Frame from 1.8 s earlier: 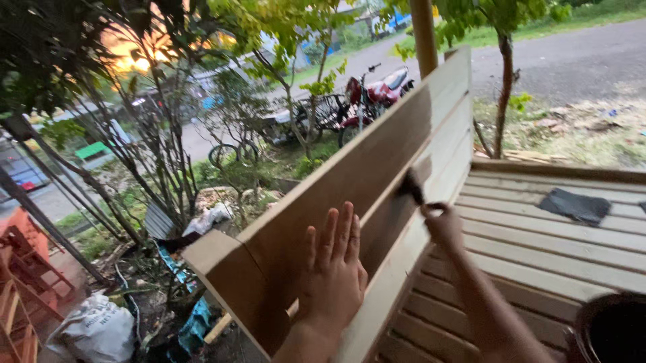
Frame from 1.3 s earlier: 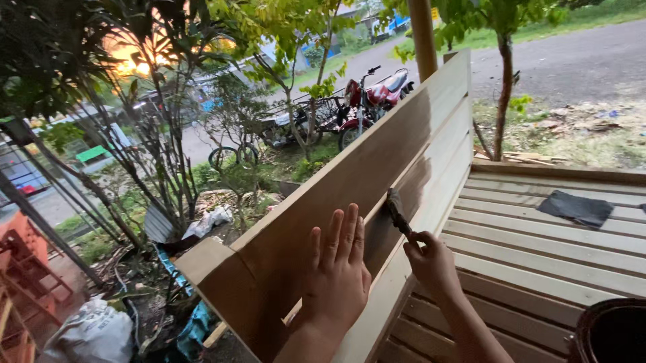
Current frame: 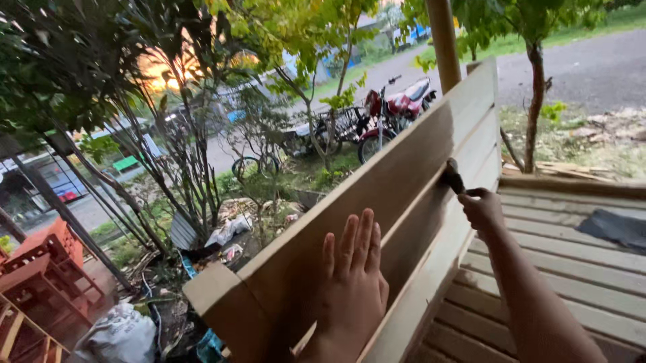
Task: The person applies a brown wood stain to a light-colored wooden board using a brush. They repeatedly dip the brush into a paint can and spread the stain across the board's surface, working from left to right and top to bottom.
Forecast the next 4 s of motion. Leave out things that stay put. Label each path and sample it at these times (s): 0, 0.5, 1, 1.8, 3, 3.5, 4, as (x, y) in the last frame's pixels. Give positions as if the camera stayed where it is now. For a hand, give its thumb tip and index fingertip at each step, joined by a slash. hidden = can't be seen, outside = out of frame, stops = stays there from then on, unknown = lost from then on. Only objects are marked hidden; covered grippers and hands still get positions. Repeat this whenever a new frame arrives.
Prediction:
wooden-handled paintbrush: (456, 182) (435, 224) (433, 236) (448, 231) (447, 243) (467, 203) (435, 268)
left hand: (379, 272)/(374, 225) (382, 277)/(380, 230) (385, 274)/(382, 227) (392, 285)/(387, 238) (402, 292)/(398, 241) (394, 293)/(387, 244) (402, 293)/(398, 243)
right hand: (452, 189)/(455, 189) (436, 236)/(442, 235) (435, 247)/(437, 247) (447, 242)/(453, 243) (453, 266)/(466, 265) (468, 206)/(477, 212) (441, 293)/(449, 296)

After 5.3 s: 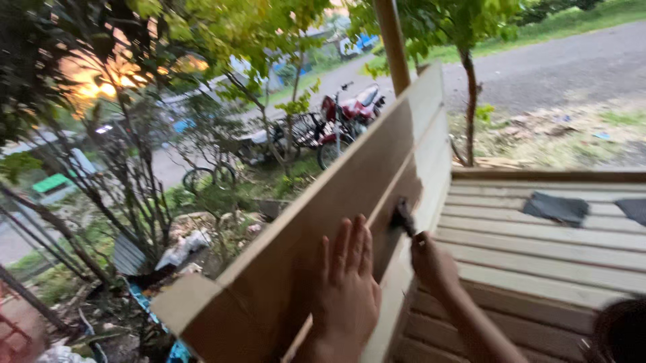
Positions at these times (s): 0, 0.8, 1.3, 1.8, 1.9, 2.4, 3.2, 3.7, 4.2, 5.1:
wooden-handled paintbrush: (407, 221) (391, 243) (412, 184) (410, 198) (399, 222) (409, 188) (413, 240) (430, 323) outside (639, 319)
left hand: (374, 275)/(365, 227) (368, 284)/(359, 234) (369, 281)/(357, 229) (364, 281)/(355, 232) (365, 279)/(358, 232) (374, 279)/(360, 230) (376, 289)/(371, 245) (393, 318)/(384, 269) (486, 341)/(468, 289) (518, 339)/(482, 288)
right hand: (412, 237)/(415, 237) (396, 269)/(402, 269) (411, 193)/(419, 197) (411, 210)/(417, 222) (405, 244)/(411, 250) (411, 199)/(417, 203) (412, 254)/(417, 253) (460, 347)/(456, 344) outside (621, 321)/(618, 316)

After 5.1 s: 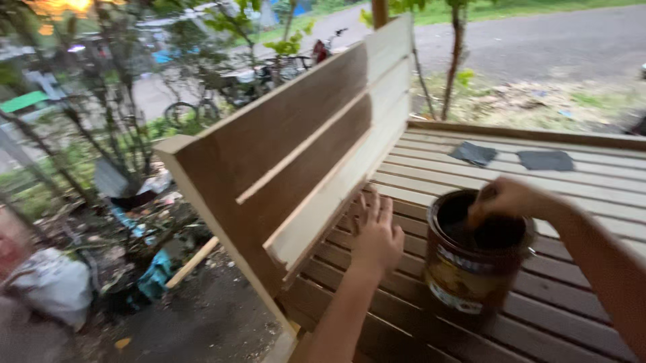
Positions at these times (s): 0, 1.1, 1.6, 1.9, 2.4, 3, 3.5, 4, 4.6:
wooden-handled paintbrush: (474, 216) (544, 202) (523, 222) (537, 237) (553, 220) (529, 197) (554, 196) (386, 202) (324, 206)
left hand: (396, 222)/(384, 193) (435, 234)/(426, 201) (434, 234)/(425, 201) (441, 236)/(431, 201) (432, 234)/(422, 203) (431, 231)/(420, 200) (419, 235)/(408, 203) (332, 236)/(318, 213) (273, 254)/(260, 231)
right hand: (463, 216)/(466, 216) (548, 156)/(568, 170) (538, 202)/(539, 207) (553, 220)/(547, 224) (575, 185)/(571, 190) (557, 148)/(560, 162) (573, 136)/(588, 159) (413, 203)/(409, 205) (321, 223)/(326, 209)

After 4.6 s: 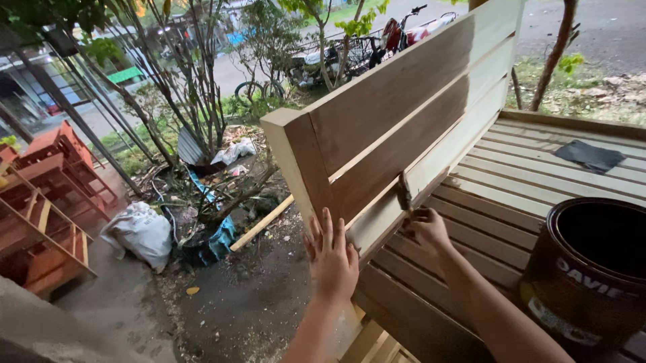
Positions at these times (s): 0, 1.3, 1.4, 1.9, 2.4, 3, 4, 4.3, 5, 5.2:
wooden-handled paintbrush: (406, 199) (429, 191) (416, 202) (386, 275) (426, 211) (401, 242) (444, 189) (405, 227) (427, 207) (416, 216)
left hand: (349, 243)/(338, 218) (359, 242)/(351, 216) (359, 241)/(351, 214) (368, 241)/(360, 215) (371, 238)/(364, 214) (370, 240)/(365, 215) (362, 235)/(358, 211) (363, 238)/(358, 212) (353, 239)/(347, 214) (350, 241)/(343, 217)
right hand: (401, 217)/(407, 202) (437, 204)/(440, 204) (424, 215)/(426, 211) (391, 281)/(392, 276) (442, 218)/(441, 217) (407, 252)/(407, 249) (438, 185)/(457, 203) (410, 239)/(412, 236) (432, 208)/(434, 216) (419, 224)/(422, 226)

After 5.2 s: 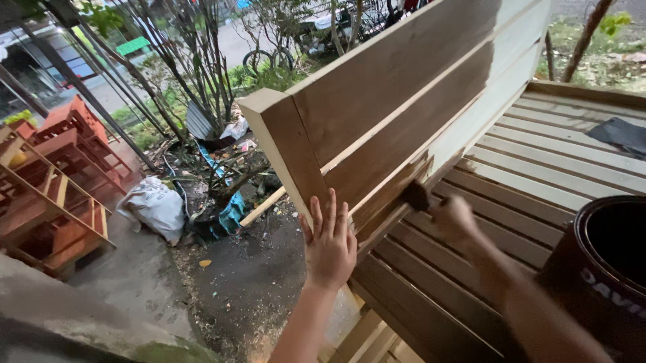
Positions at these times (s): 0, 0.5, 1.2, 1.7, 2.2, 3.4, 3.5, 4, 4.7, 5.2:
wooden-handled paintbrush: (424, 201) (408, 226) (417, 220) (422, 212) (426, 210) (430, 251) (410, 241) (459, 287) (399, 273) (427, 243)
left hand: (349, 230)/(342, 203) (350, 232)/(344, 206) (336, 238)/(329, 211) (358, 240)/(352, 211) (359, 241)/(354, 213) (366, 239)/(362, 212) (361, 237)/(357, 211) (366, 237)/(363, 210) (351, 240)/(348, 213) (359, 237)/(357, 209)
right hand: (428, 210)/(430, 212) (411, 234)/(415, 240) (414, 217)/(415, 227) (431, 207)/(428, 215) (428, 211)/(425, 222) (443, 254)/(441, 253) (425, 247)/(422, 244) (474, 292)/(480, 291) (405, 279)/(401, 272) (439, 251)/(442, 246)

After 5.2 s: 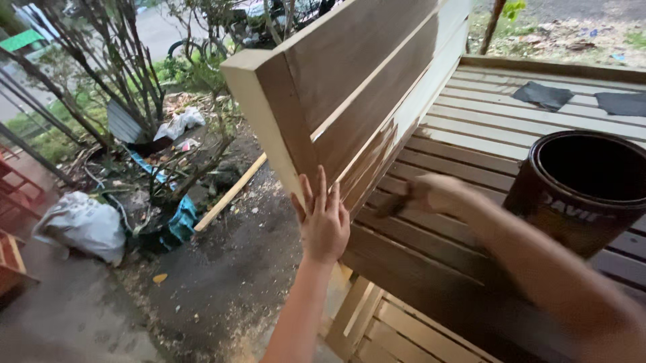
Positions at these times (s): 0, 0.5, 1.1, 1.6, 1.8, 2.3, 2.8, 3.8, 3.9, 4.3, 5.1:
wooden-handled paintbrush: (398, 202) (451, 210) (443, 217) (400, 190) (430, 199) (406, 178) (492, 178) (375, 165) (380, 155) (348, 180) (342, 184)
left hand: (340, 202)/(335, 177) (361, 196)/(357, 173) (380, 194)/(376, 163) (380, 189)/(377, 157) (384, 190)/(382, 158) (390, 190)/(391, 157) (392, 191)/(394, 159) (329, 200)/(322, 170) (321, 201)/(313, 172) (310, 207)/(297, 176) (312, 207)/(297, 174)
right hand: (409, 207)/(410, 202) (441, 209)/(465, 208) (457, 213)/(458, 215) (408, 179)/(412, 173) (440, 180)/(447, 183) (406, 167)/(410, 171) (483, 175)/(498, 172) (396, 166)/(400, 162) (399, 155)/(404, 155) (364, 174)/(361, 169) (352, 181)/(352, 174)

